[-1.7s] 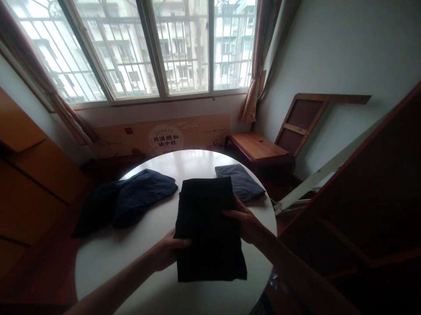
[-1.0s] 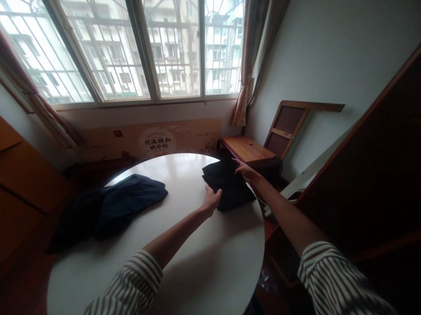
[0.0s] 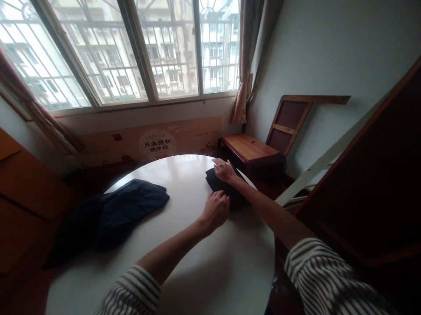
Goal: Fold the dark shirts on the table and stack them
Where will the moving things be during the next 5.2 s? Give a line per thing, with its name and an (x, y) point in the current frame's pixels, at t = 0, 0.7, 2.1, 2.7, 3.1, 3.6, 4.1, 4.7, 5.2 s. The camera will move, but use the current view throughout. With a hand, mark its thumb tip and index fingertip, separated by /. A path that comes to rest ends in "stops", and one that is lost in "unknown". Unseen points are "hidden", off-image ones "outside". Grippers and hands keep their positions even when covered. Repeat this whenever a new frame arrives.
navy button-up shirt: (130, 208) (130, 208) (171, 226) (161, 247) (155, 261) (164, 247) (151, 260) (162, 247) (162, 212)
left hand: (230, 197)/(231, 196) (209, 180)/(211, 173) (139, 194)/(138, 197) (133, 249)/(127, 259) (176, 207)/(184, 198) (156, 231)/(160, 229) (159, 222)/(159, 217) (136, 218)/(142, 207) (150, 177)/(149, 173)
right hand: (215, 165)/(212, 160) (237, 218)/(236, 202) (200, 186)/(201, 177) (195, 220)/(191, 205) (198, 241)/(190, 256) (208, 190)/(193, 190) (179, 230)/(186, 219) (208, 201)/(194, 201) (169, 179)/(167, 170)

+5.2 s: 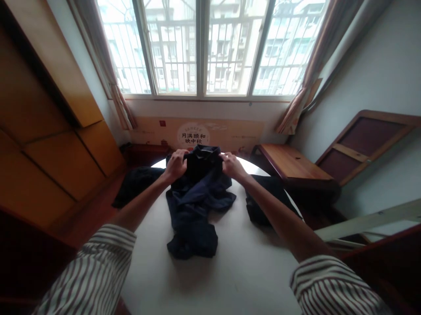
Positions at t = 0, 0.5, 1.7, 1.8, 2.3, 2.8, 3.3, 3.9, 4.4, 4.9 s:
navy button-up shirt: (199, 198) (196, 201) (204, 206) (204, 208) (204, 210) (203, 238) (205, 213) (206, 208) (206, 208) (201, 230)
left hand: (195, 165)/(194, 161) (180, 204)/(182, 204) (158, 225)/(172, 219) (165, 234)/(176, 219) (138, 228)/(142, 224) (199, 200)/(198, 189) (202, 176)/(199, 169) (199, 179)/(200, 177) (165, 249)/(169, 251) (183, 213)/(179, 221)
right hand: (212, 171)/(212, 163) (206, 248)/(196, 238) (279, 186)/(267, 183) (265, 201)/(253, 198) (242, 237)/(232, 240) (208, 199)/(209, 188) (205, 174)/(206, 169) (210, 192)/(209, 188) (250, 269)/(236, 264) (213, 244)/(213, 242)

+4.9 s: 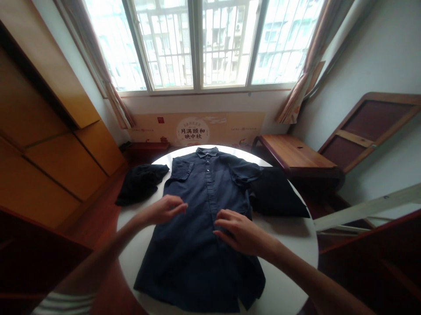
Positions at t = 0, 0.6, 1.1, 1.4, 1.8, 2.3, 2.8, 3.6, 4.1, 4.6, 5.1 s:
navy button-up shirt: (204, 223) (208, 215) (209, 214) (209, 212) (208, 215) (210, 220) (209, 219) (209, 223) (206, 221) (205, 217) (205, 214)
left hand: (185, 208)/(182, 215) (218, 184)/(216, 176) (218, 184)/(217, 176) (219, 184)/(217, 176) (219, 184)/(217, 176) (190, 177)/(189, 173) (163, 161)/(163, 160) (174, 165)/(172, 164) (209, 178)/(209, 172) unknown
right hand: (217, 235)/(217, 234) (249, 170)/(260, 169) (260, 147)/(259, 141) (232, 165)/(234, 160) (232, 244)/(244, 241) (236, 283)/(237, 273) (195, 301)/(181, 280) (177, 304)/(175, 286) (239, 166)/(240, 169) unknown

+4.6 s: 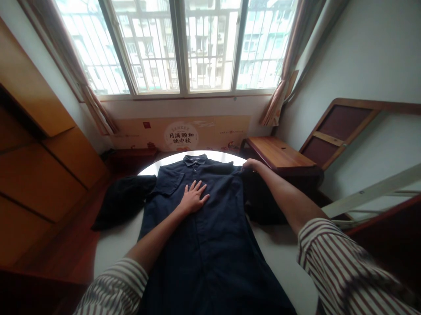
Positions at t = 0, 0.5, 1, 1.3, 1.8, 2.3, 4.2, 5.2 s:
navy button-up shirt: (200, 232) (199, 227) (200, 227) (201, 226) (200, 231) (200, 231) (197, 219) (194, 191)

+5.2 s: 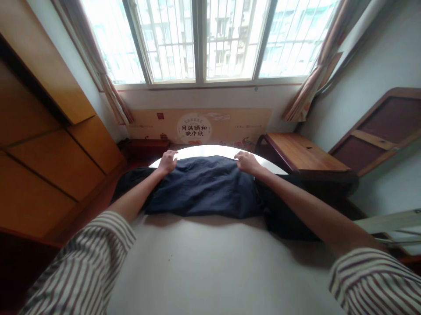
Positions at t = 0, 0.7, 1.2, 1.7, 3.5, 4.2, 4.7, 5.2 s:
navy button-up shirt: (204, 187) (207, 185) (207, 229) (209, 243) (189, 264) (240, 277) (239, 266) (234, 261)
left hand: (178, 160)/(180, 156) (158, 205)/(171, 202) (95, 177)/(98, 159) unknown
right hand: (230, 166)/(231, 161) (257, 210)/(244, 207) (342, 177)/(343, 156) (212, 194)/(209, 184) (258, 287)/(253, 274) unknown

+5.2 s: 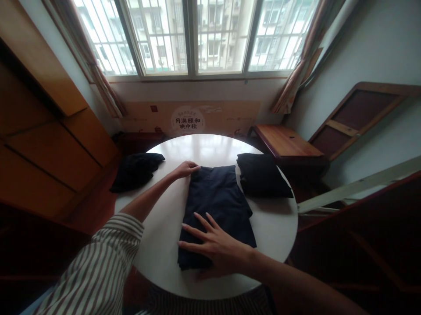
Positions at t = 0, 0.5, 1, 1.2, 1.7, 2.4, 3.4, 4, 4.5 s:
left hand: (201, 166)/(198, 168) (198, 166)/(197, 168) (227, 172)/(231, 167) (229, 175)/(232, 170) (232, 178)/(234, 172) (219, 213)/(216, 194) (197, 174)/(197, 168) (199, 203)/(192, 182) (186, 200)/(183, 184)
right hand: (199, 278)/(179, 244) (197, 257)/(187, 229) (240, 198)/(234, 196) (239, 198)/(233, 197) (219, 225)/(224, 202) (211, 176)/(213, 168) (197, 292)/(184, 246) (227, 200)/(237, 186) (236, 196)/(241, 171)

